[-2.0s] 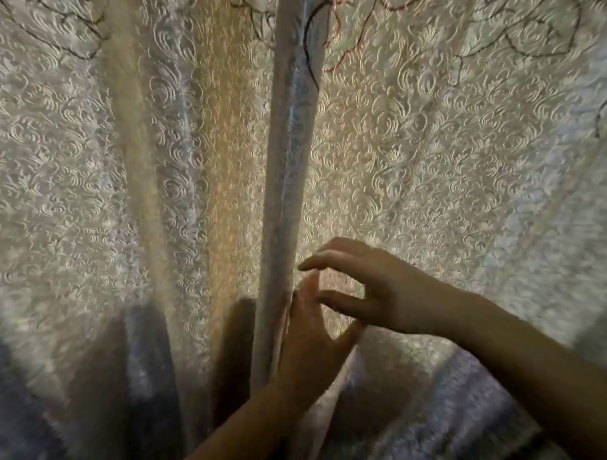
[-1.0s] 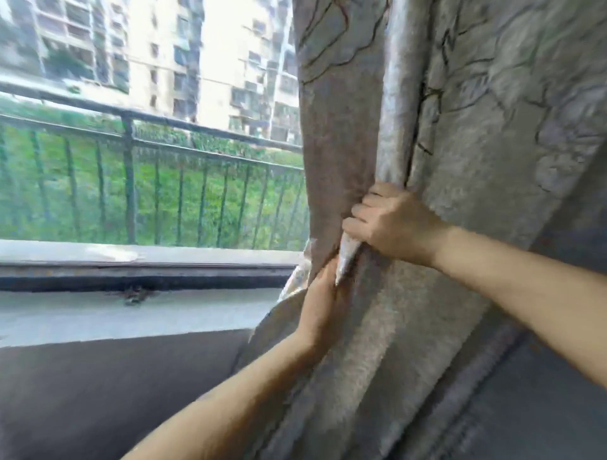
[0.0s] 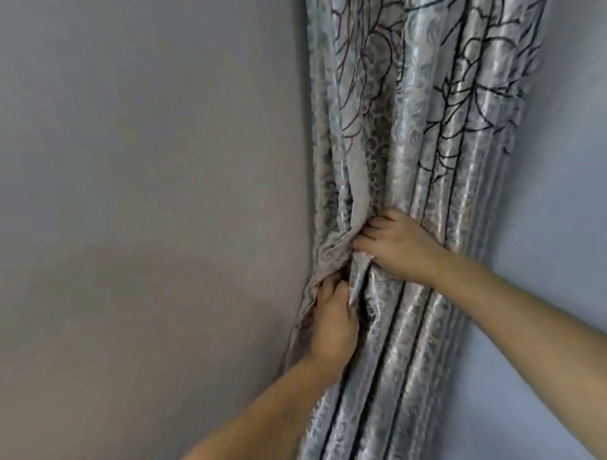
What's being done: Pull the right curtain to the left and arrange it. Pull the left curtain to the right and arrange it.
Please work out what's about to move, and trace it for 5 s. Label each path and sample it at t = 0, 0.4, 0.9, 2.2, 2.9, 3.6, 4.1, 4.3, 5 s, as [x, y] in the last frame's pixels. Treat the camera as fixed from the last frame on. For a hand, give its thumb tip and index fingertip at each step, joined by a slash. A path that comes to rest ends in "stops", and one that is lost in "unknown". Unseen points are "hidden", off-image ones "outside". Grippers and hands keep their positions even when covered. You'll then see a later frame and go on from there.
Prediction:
silver floral curtain: [408, 218] [435, 231] [383, 291] hidden hidden hidden hidden hidden hidden
left hand: [340, 299]/[342, 271] [371, 301]/[373, 270] [329, 394]/[326, 374] unknown
right hand: [381, 253]/[364, 249] [400, 250]/[372, 219] [310, 403]/[280, 329] unknown

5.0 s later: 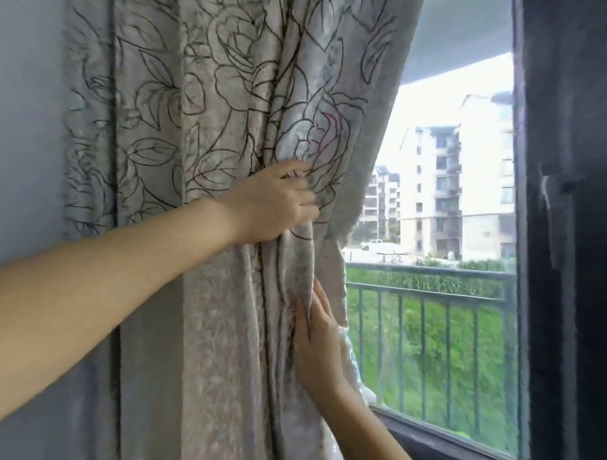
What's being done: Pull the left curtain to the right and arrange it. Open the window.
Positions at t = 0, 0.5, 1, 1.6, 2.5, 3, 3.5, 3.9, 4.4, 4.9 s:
silver floral curtain: [232, 237] [144, 188] [83, 176] [59, 230] outside outside outside outside hidden hidden
black-framed casement window: [446, 247] [446, 247] [446, 247] [446, 247] [446, 247] [446, 247] [446, 247] [446, 247] [446, 247] [417, 266]
left hand: [291, 193]/[298, 209] [151, 213]/[169, 215] [100, 210]/[122, 206] [81, 230]/[103, 226] outside outside outside outside outside [550, 226]/[570, 237]
right hand: [298, 298]/[294, 264] [173, 263]/[171, 244] [115, 257]/[124, 239] [102, 263]/[106, 247] outside unknown

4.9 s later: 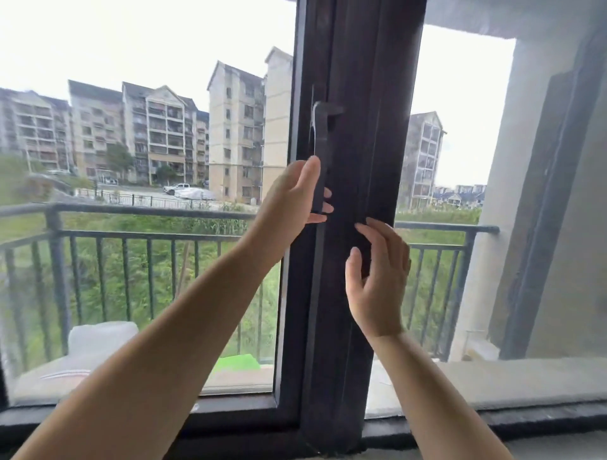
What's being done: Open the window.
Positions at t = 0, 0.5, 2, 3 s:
black-framed casement window: [156, 204] [153, 206] [169, 215] [161, 180]
left hand: [315, 159]/[328, 174] [297, 89]/[252, 127] [206, 196]/[210, 163] [191, 247]/[198, 223]
right hand: [356, 246]/[359, 225] [352, 257]/[350, 235] [226, 225]/[237, 203] [200, 268]/[203, 251]

